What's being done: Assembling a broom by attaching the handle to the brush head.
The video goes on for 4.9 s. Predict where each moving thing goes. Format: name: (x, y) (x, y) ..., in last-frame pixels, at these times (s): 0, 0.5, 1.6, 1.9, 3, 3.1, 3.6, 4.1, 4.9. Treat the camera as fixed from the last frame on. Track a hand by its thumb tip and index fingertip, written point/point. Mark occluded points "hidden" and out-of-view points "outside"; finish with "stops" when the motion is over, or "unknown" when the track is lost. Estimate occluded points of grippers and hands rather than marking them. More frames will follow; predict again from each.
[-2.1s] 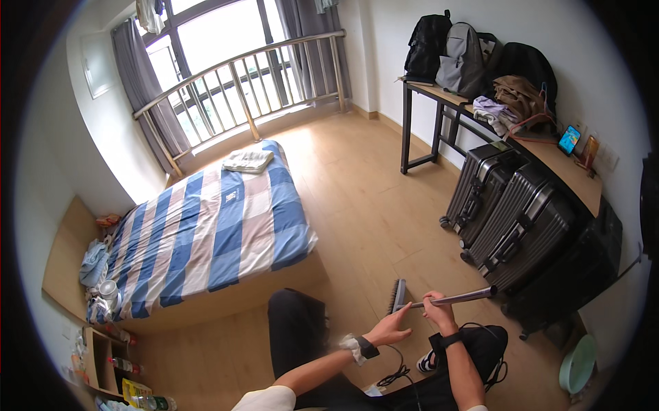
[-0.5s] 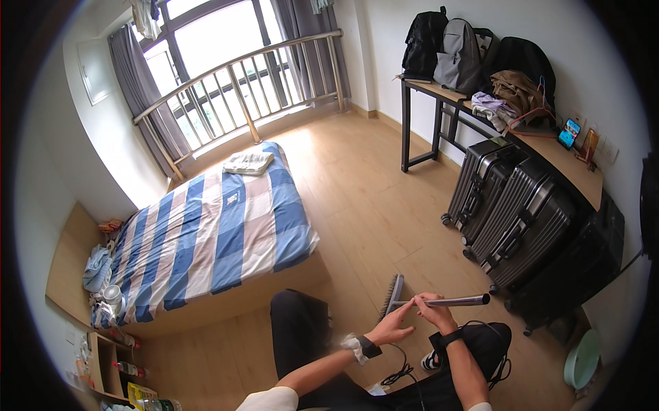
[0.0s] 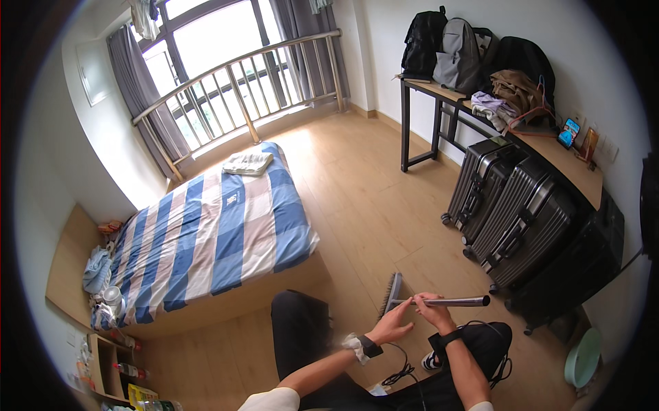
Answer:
grey broom with metal handle: (425, 302) (439, 299) (426, 300) (437, 300) (425, 303) (425, 304) (422, 305) (424, 303) (419, 300)
left hand: (414, 325)/(411, 297) (414, 322)/(413, 317) (413, 320)/(408, 320) (411, 320)/(406, 319) (413, 328)/(416, 306) (413, 329)/(416, 307) (412, 327)/(413, 306) (410, 324)/(412, 300) (401, 321)/(404, 306)
right hand: (418, 296)/(416, 300) (434, 293)/(431, 298) (421, 294)/(417, 298) (433, 294)/(430, 299) (416, 299)/(418, 303) (414, 299)/(417, 303) (413, 301)/(416, 305) stops

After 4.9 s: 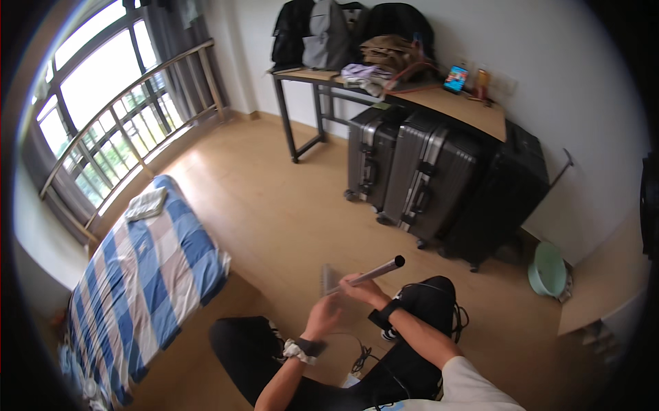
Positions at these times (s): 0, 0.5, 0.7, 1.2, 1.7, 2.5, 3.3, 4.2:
grey broom with metal handle: (352, 283) (366, 279) (363, 280) (362, 282) (360, 281) (363, 280) (363, 282) (352, 291)

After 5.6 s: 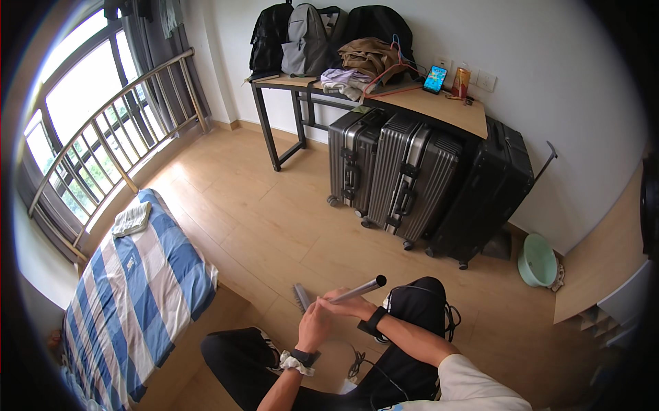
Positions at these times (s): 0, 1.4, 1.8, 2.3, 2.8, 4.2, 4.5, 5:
grey broom with metal handle: (333, 300) (332, 300) (332, 300) (334, 296) (347, 286) (335, 296) stops
right hand: (320, 301)/(326, 303) (321, 302)/(325, 303) (321, 300)/(326, 303) (321, 295)/(323, 300) (338, 284)/(339, 292) (322, 297)/(327, 299) stops

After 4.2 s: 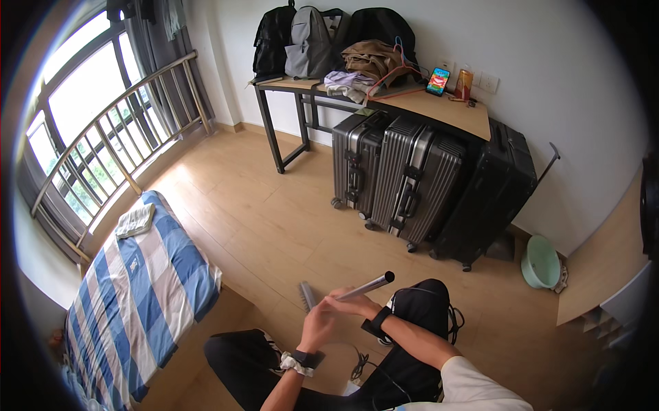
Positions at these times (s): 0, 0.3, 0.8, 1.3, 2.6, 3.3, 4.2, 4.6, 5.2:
grey broom with metal handle: (340, 298) (340, 299) (339, 299) (337, 300) (343, 290) (350, 285) (349, 287) (340, 294) (342, 291)
left hand: (333, 319)/(329, 300) (334, 319)/(329, 299) (332, 318)/(328, 300) (330, 316)/(328, 301) (332, 314)/(326, 314) stops
right hand: (326, 298)/(331, 301) (326, 297)/(331, 300) (324, 299)/(329, 302) (324, 300)/(328, 303) (332, 287)/(330, 291) (338, 283)/(338, 286) (338, 286)/(338, 291) (332, 293)/(334, 297) (328, 288)/(328, 293)

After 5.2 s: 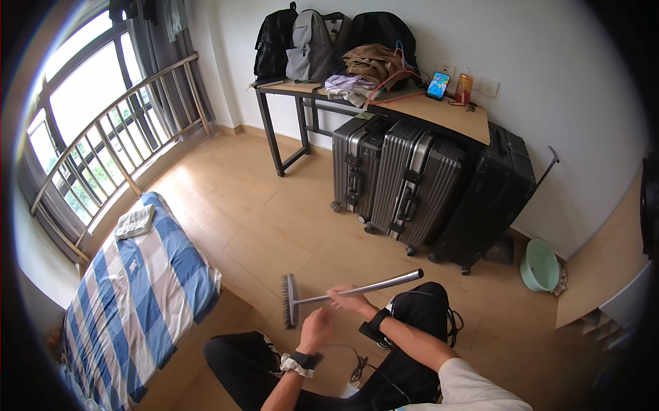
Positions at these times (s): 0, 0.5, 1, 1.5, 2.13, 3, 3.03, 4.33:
right hand: (328, 290)/(328, 296) (345, 285)/(346, 286) (332, 295)/(333, 300) (335, 288)/(334, 294) (342, 284)/(345, 287) (338, 293)/(340, 296) (336, 294)/(339, 297) (324, 303)/(328, 305)

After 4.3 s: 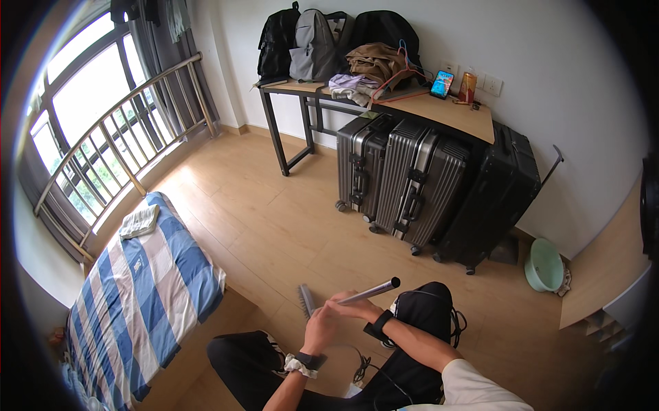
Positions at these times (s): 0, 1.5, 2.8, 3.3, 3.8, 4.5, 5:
grey broom with metal handle: (341, 302) (341, 302) (356, 288) (349, 295) (353, 289) (350, 292) (348, 292)
right hand: (328, 303)/(332, 305) (330, 303)/(333, 305) (346, 286)/(348, 288) (337, 292)/(336, 300) (341, 287)/(341, 291) (342, 290)/(344, 296) (337, 291)/(336, 296)

